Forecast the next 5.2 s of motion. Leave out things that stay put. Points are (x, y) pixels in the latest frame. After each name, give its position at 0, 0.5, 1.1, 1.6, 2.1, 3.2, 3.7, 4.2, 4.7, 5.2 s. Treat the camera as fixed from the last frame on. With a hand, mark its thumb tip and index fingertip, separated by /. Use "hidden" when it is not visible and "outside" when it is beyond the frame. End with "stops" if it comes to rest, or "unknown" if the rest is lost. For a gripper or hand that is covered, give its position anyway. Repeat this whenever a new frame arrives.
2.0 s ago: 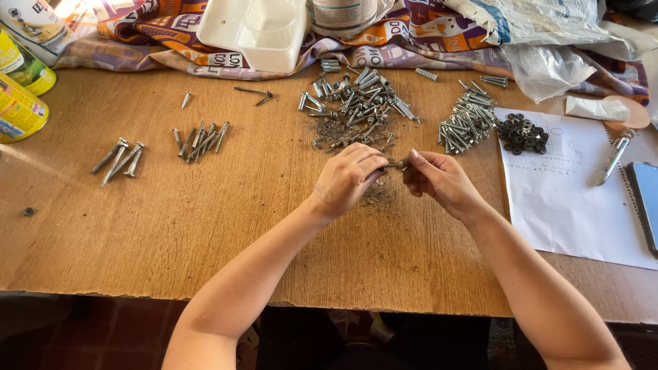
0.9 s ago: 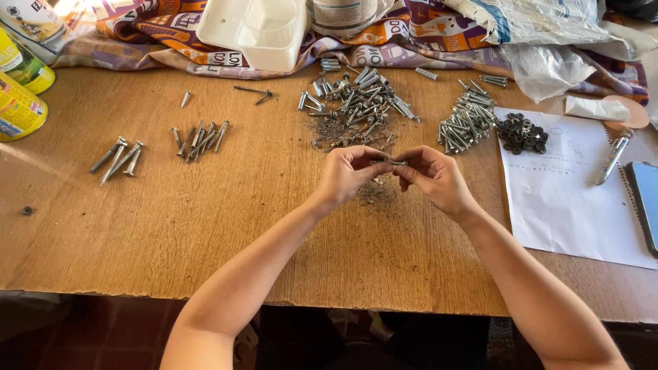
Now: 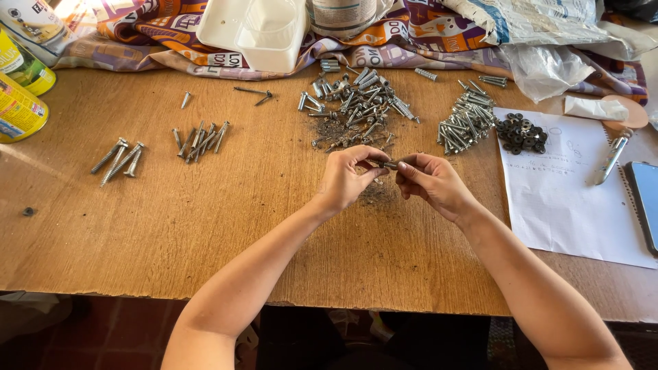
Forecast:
steel bolt: (389, 165) (392, 161) (390, 161) (393, 161) (402, 163) (392, 157) (487, 82) hidden hidden hidden
left hand: (389, 170)/(389, 159) (389, 163)/(387, 157) (386, 165)/(388, 152) (390, 166)/(387, 160) (391, 167)/(386, 166) (387, 153)/(379, 156) (370, 156)/(366, 147) (362, 151)/(354, 143) (383, 186)/(396, 172) (390, 187)/(397, 173)
right hand: (401, 167)/(395, 168) (401, 165)/(402, 159) (405, 160)/(398, 171) (401, 166)/(403, 161) (397, 167)/(399, 161) (401, 164)/(396, 159) (489, 88)/(495, 82) (491, 94)/(493, 90) (392, 185)/(396, 183) (394, 186)/(397, 182)

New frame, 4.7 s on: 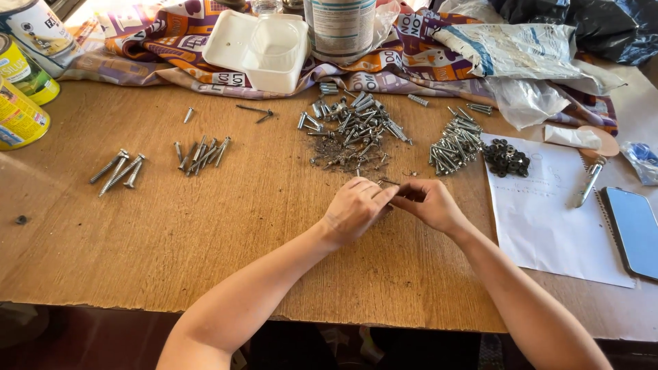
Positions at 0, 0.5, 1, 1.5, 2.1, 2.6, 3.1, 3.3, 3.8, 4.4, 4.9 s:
steel bolt: hidden hidden hidden hidden hidden (390, 181) (402, 171) (399, 173) (425, 178) (424, 180) (400, 178)
small dark nut: hidden hidden hidden hidden hidden (398, 181) (416, 171) (414, 171) hidden hidden (411, 177)
left hand: (380, 204)/(393, 190) (387, 205)/(394, 191) (330, 147)/(325, 137) (320, 140)/(323, 121) (321, 149)/(321, 145) (388, 185)/(390, 180) (373, 171)/(369, 140) (384, 184)/(385, 163) (362, 169)/(362, 155) (368, 169)/(366, 158) (384, 184)/(389, 184)
right hand: (389, 202)/(393, 201) (390, 204)/(394, 200) (497, 143)/(502, 144) (532, 149)/(530, 150) (426, 160)/(425, 157) (392, 190)/(389, 177) (406, 176)/(405, 167) (408, 177)/(405, 169) (416, 184)/(422, 181) (413, 189)/(416, 182) (401, 186)/(406, 172)

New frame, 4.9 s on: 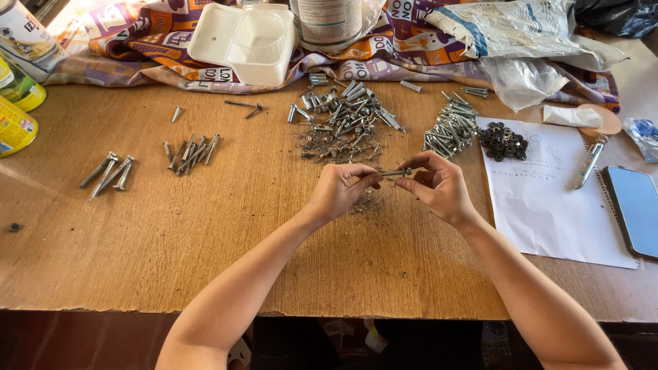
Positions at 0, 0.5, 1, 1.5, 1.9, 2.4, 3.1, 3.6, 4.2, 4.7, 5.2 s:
steel bolt: (394, 173) (391, 173) (391, 174) (390, 184) (390, 185) (382, 180) stops
small dark nut: (405, 172) (403, 171) (404, 173) (399, 175) (395, 178) (391, 180) stops
left hand: (376, 180)/(382, 180) (374, 179)/(380, 178) (372, 182)/(380, 179) (375, 188)/(384, 185) (375, 189)/(386, 185) (385, 187)/(389, 175) stops
right hand: (395, 181)/(400, 166) (396, 182)/(400, 164) (396, 180)/(399, 172) (403, 172)/(401, 201) (404, 170)/(401, 203) (398, 176)/(389, 190) (392, 184)/(391, 182) (398, 177)/(392, 195) (401, 173)/(391, 197) (393, 186)/(389, 184) (402, 171)/(393, 196)

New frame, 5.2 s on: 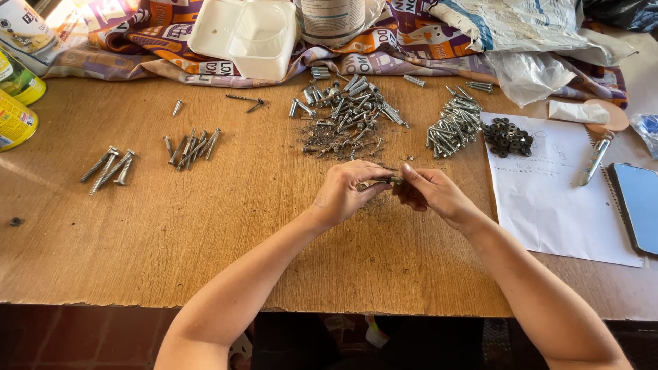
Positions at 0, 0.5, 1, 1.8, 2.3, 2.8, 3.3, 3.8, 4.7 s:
small dark nut: (395, 180) (391, 180) (391, 178) (388, 173) (388, 175) (390, 180) (389, 176) (386, 174) (383, 172)
right hand: (405, 168)/(396, 193) (397, 178)/(393, 183) (404, 174)/(395, 181) (397, 178)/(392, 178) (397, 177)/(393, 176) (404, 171)/(397, 184) (405, 171)/(398, 184) (399, 177)/(396, 176) (399, 178)/(397, 175)

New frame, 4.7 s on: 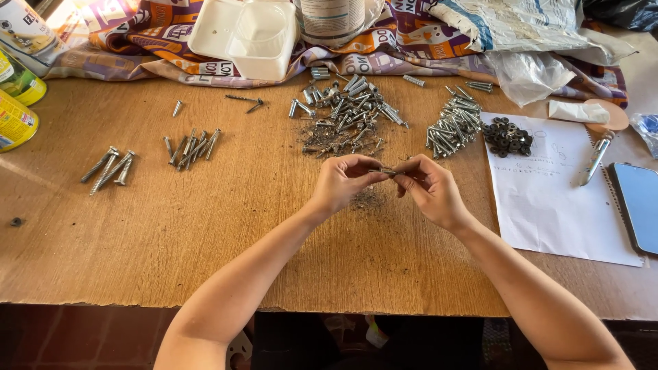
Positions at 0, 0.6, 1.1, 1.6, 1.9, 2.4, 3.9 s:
steel bolt: (386, 171) (386, 173) (385, 174) (387, 171) (387, 171) (388, 172) (475, 103)
small dark nut: (381, 170) (376, 174) (377, 173) hidden hidden hidden (367, 166)
left hand: (386, 179)/(383, 168) (382, 181)/(383, 167) (383, 181)/(383, 167) (384, 177)/(381, 168) (387, 181)/(385, 167) (385, 180)/(381, 169) (373, 173)/(371, 165)
right hand: (397, 176)/(395, 173) (402, 167)/(391, 174) (401, 171)/(393, 178) (394, 177)/(391, 174) (398, 174)/(393, 172) (398, 174)/(394, 167) (472, 104)/(476, 102)

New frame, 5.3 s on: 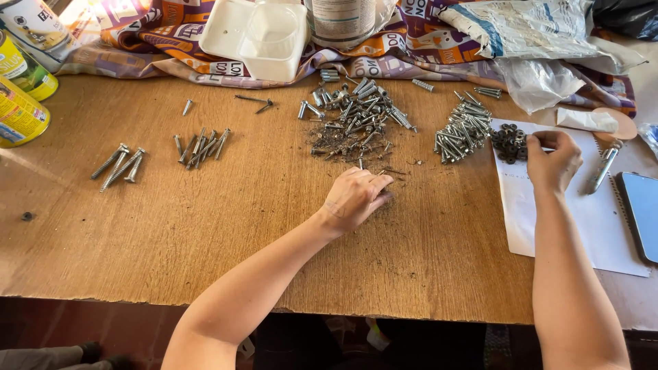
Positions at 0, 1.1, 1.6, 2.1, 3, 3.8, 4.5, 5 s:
steel bolt with nut: hidden hidden hidden hidden (403, 159) (403, 177) (407, 182) (407, 185)
left hand: (392, 196)/(391, 178) (385, 187)/(385, 181) (379, 174)/(378, 166) (366, 102)/(367, 94) (387, 155)/(390, 153) (389, 180)/(390, 173) (390, 182)/(392, 175) (395, 189)/(396, 183)
right hand: (533, 136)/(533, 137) (461, 148)/(464, 145) (402, 204)/(399, 196) (410, 199)/(407, 194) (420, 182)/(424, 165) (415, 183)/(409, 185) (409, 192)/(410, 183) (417, 181)/(411, 200)

